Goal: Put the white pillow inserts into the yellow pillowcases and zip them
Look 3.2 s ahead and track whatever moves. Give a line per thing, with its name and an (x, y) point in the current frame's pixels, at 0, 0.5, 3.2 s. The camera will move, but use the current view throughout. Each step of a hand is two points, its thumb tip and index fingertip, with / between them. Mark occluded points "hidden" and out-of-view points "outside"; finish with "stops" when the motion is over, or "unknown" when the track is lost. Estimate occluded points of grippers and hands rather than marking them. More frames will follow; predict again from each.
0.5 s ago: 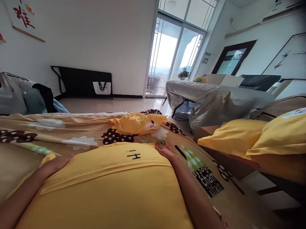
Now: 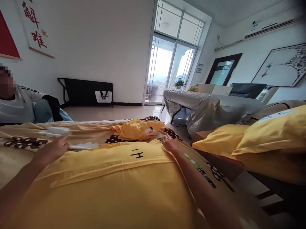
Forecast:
yellow pillow with rabbit print: (112, 190) (119, 198) (110, 198)
left hand: (68, 139)/(68, 134) (120, 159)/(118, 157) (107, 149)/(110, 139)
right hand: (161, 138)/(161, 137) (122, 158)/(121, 158) (146, 150)/(144, 142)

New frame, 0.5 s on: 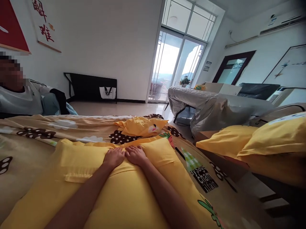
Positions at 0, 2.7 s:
yellow pillow with rabbit print: (122, 191) (115, 190)
left hand: (123, 154)/(122, 153) (112, 143)/(115, 134)
right hand: (126, 153)/(124, 153) (150, 147)/(148, 139)

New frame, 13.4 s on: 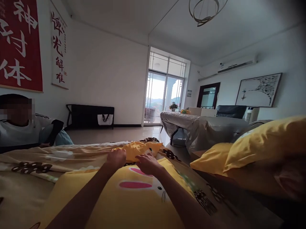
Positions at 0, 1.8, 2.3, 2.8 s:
left hand: (123, 164)/(123, 163) (129, 178)/(126, 180) unknown
right hand: (139, 167)/(137, 165) (129, 180)/(128, 181) (152, 172)/(152, 176) (160, 162)/(161, 162)

